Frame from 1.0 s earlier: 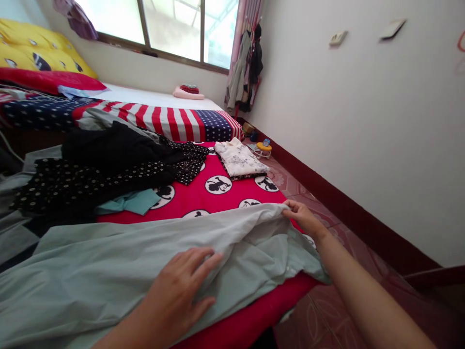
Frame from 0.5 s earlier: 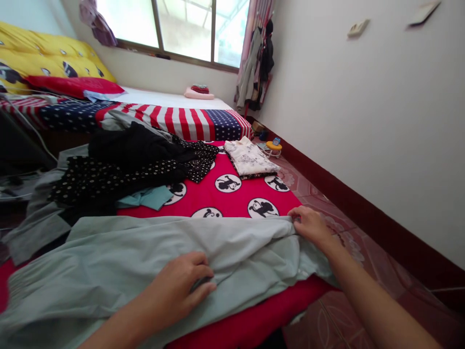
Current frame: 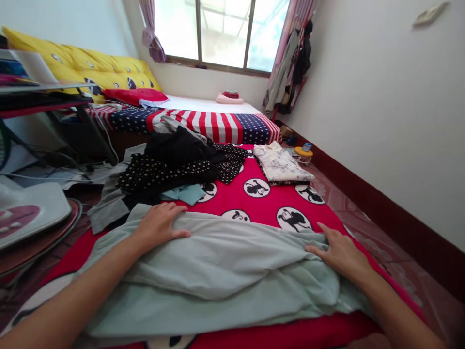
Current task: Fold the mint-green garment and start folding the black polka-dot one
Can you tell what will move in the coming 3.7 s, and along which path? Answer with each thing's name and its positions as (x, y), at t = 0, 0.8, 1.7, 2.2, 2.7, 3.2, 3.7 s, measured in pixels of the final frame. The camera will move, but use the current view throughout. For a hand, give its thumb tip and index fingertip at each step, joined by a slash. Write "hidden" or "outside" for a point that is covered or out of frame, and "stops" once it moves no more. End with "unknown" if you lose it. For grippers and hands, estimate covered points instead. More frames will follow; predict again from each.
mint-green trousers: (218, 271) (226, 226) (212, 228) (239, 228) (235, 231) (240, 233) (227, 226)
left hand: (191, 231)/(187, 211) (216, 209)/(222, 198) (226, 241)/(234, 237) (227, 240)/(232, 235) (160, 201)/(161, 188) (126, 200)/(130, 192) (104, 226)/(111, 216)
right hand: (307, 244)/(315, 225) (267, 198)/(264, 184) (292, 200)/(288, 202) (243, 220)/(240, 202) (231, 229)/(228, 213) (171, 275)/(179, 233) (162, 241)/(158, 220)

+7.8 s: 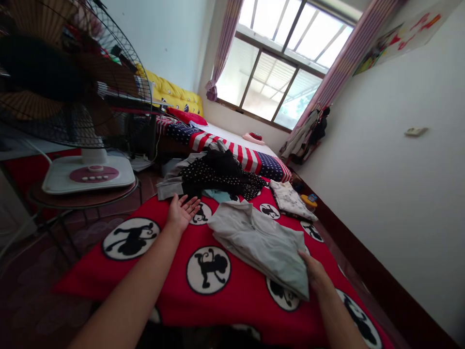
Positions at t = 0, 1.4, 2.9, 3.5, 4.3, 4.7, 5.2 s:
left hand: (178, 195)/(187, 196) (225, 236)/(227, 230) (222, 214)/(225, 215) (211, 213)/(210, 210) (239, 203)/(238, 203) (231, 190)/(232, 192) (234, 201)/(233, 197)
right hand: (296, 248)/(297, 249) (255, 233)/(254, 233) (247, 245)/(243, 239) (242, 245)/(244, 227) (253, 209)/(251, 211) (255, 213)/(254, 212) (259, 213)/(257, 213)

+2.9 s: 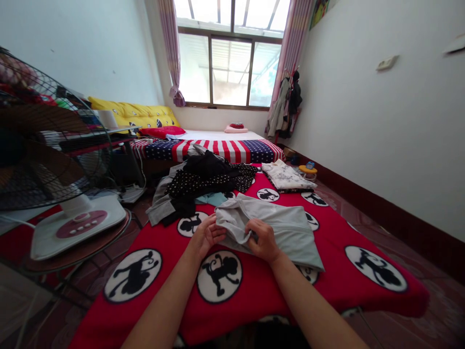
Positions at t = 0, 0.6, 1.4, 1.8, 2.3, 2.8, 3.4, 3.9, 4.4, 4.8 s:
left hand: (217, 218)/(220, 217) (207, 220)/(206, 217) (233, 200)/(232, 200) (222, 190)/(224, 191) (227, 200)/(226, 196) (228, 209)/(228, 213) (237, 242)/(234, 238) (238, 231)/(244, 224) (241, 224)/(243, 217) (239, 207)/(236, 196)
right hand: (250, 239)/(245, 234) (245, 241)/(241, 223) (248, 201)/(248, 203) (252, 203)/(251, 202) (256, 202)/(254, 202) (249, 205)/(246, 204) (253, 232)/(248, 235) (293, 213)/(294, 209) (298, 217)/(303, 212) (268, 215)/(269, 205)

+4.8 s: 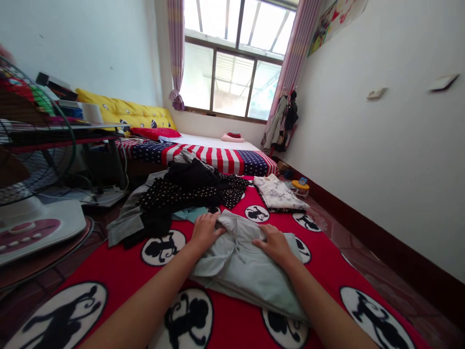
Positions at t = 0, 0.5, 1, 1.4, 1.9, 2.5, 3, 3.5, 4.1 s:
mint-green trousers: (251, 264) (249, 256) (247, 255) (245, 254) (244, 257) (242, 256) (243, 255) (244, 257) (246, 260)
left hand: (222, 227)/(220, 214) (226, 214)/(227, 209) (228, 224)/(229, 209) (231, 243)/(235, 242) (228, 249)/(238, 236) (226, 241)/(231, 240) (241, 267)/(240, 263) (239, 267)/(228, 232) (242, 279)/(249, 266)
right hand: (255, 239)/(257, 227) (260, 225)/(260, 220) (258, 228)/(256, 219) (243, 237)/(247, 242) (242, 240)/(246, 252) (256, 235)/(258, 231) (248, 223)/(246, 216) (235, 232)/(233, 220) (291, 237)/(297, 231)

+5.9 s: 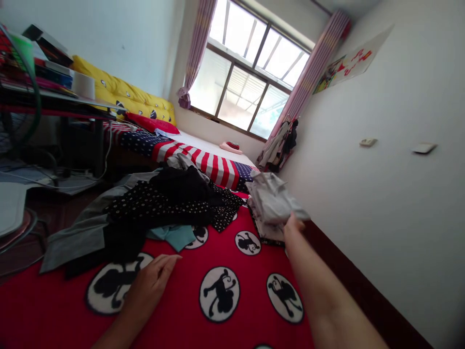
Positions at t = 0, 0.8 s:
mint-green trousers: (275, 199) (277, 227)
left hand: (176, 258)/(182, 260) (178, 276)/(182, 271)
right hand: (288, 205)/(285, 205) (250, 285)/(244, 281)

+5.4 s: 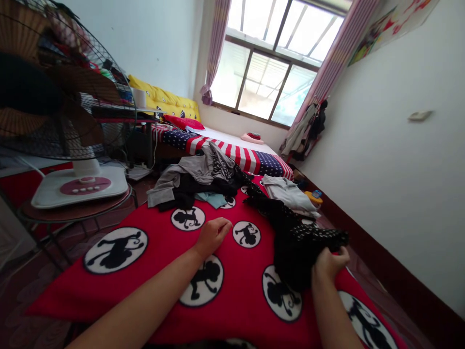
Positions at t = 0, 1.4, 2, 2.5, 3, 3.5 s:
black polka-dot garment: hidden (237, 245) (270, 246) (267, 234) (259, 206) (221, 229)
left hand: (232, 224)/(233, 230) (226, 227)/(229, 217) (238, 236)/(239, 218) (230, 219)/(223, 203) (229, 186)/(225, 176) (180, 220)/(186, 207)

